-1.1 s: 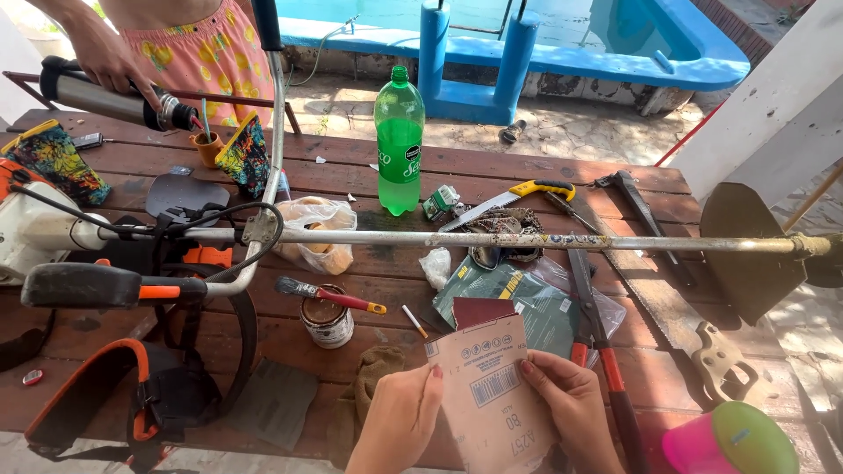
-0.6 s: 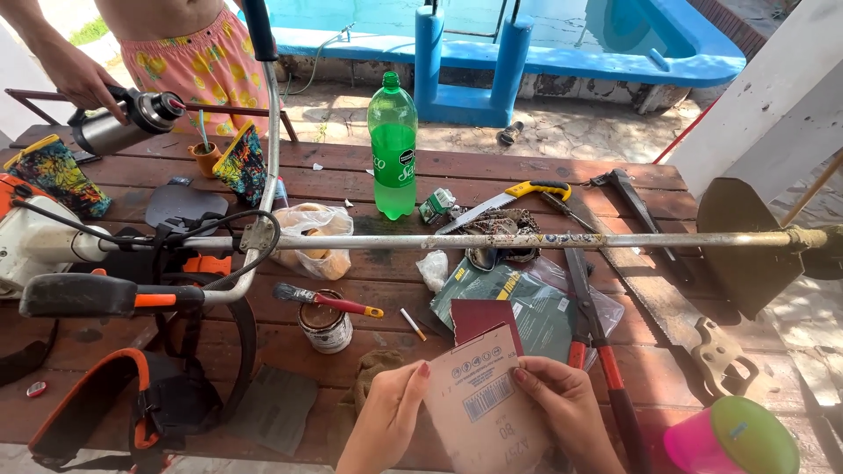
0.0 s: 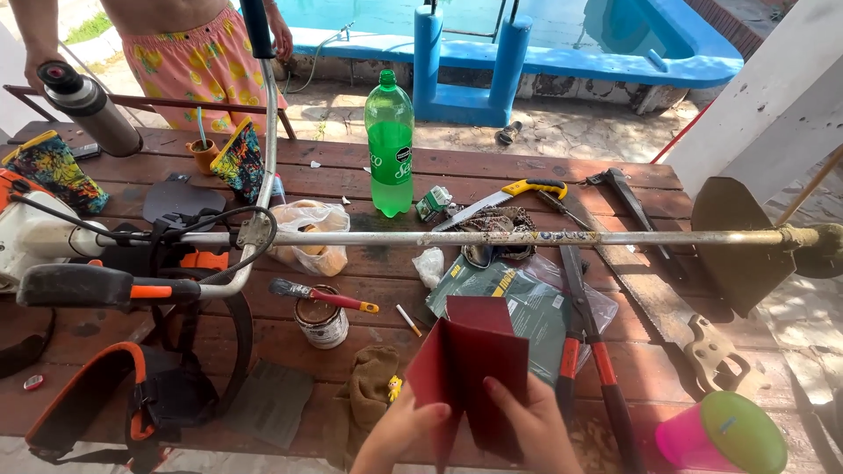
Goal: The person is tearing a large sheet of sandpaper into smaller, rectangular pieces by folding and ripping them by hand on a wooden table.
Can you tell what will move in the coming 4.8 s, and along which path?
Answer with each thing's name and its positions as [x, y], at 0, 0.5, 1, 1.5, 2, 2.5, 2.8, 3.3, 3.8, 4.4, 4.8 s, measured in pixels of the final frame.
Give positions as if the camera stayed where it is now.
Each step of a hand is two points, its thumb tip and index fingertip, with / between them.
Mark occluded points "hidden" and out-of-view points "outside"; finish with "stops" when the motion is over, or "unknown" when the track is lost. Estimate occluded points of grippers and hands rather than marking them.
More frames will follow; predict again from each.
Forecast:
dark red sandpaper sheet: [468, 384] [477, 381] [452, 339] [449, 347] [413, 352] [401, 345] [420, 354] [465, 371] [480, 389] [487, 371] [490, 363]
left hand: [426, 400]/[443, 376] [393, 368]/[419, 363] [415, 375]/[422, 363] [421, 366]/[411, 331] [370, 363]/[378, 351] [360, 357]/[347, 329] [430, 357]/[413, 322] [481, 353]/[457, 335] [488, 358]/[501, 346] [502, 320]/[493, 316] [502, 314]/[490, 319]
right hand: [499, 378]/[492, 357] [533, 351]/[532, 331] [505, 347]/[561, 302] [473, 354]/[469, 337] [449, 343]/[443, 331] [424, 345]/[424, 338] [432, 358]/[427, 335] [471, 376]/[471, 336] [516, 351]/[486, 334] [506, 301]/[492, 315] [502, 296]/[490, 314]

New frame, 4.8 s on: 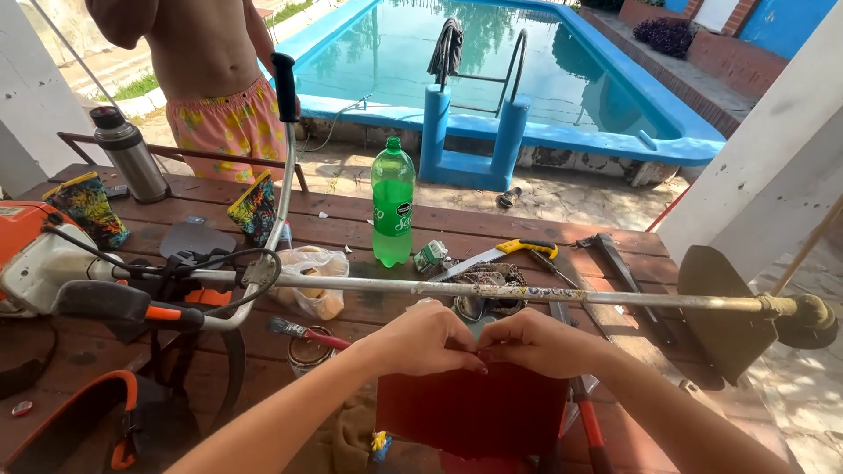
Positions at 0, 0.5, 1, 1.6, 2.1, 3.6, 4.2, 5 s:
dark red sandpaper sheet: [472, 408] [483, 416] [449, 390] [496, 403] [442, 382] [464, 334] [391, 326] [358, 354]
dark red sandpaper piece with ragged edge: hidden hidden hidden hidden hidden hidden [517, 358] [481, 400]
left hand: [485, 360]/[474, 364] [489, 374]/[478, 365] [458, 394]/[437, 380] [470, 376]/[442, 381] [445, 381]/[431, 354] [384, 322]/[397, 300] [385, 340]/[384, 346] [353, 368]/[356, 366]
right hand: [485, 343]/[474, 360] [487, 345]/[480, 362] [471, 378]/[453, 376] [477, 355]/[473, 366] [456, 344]/[440, 351] [481, 329]/[476, 326] [490, 316]/[483, 321] [475, 365]/[495, 326]

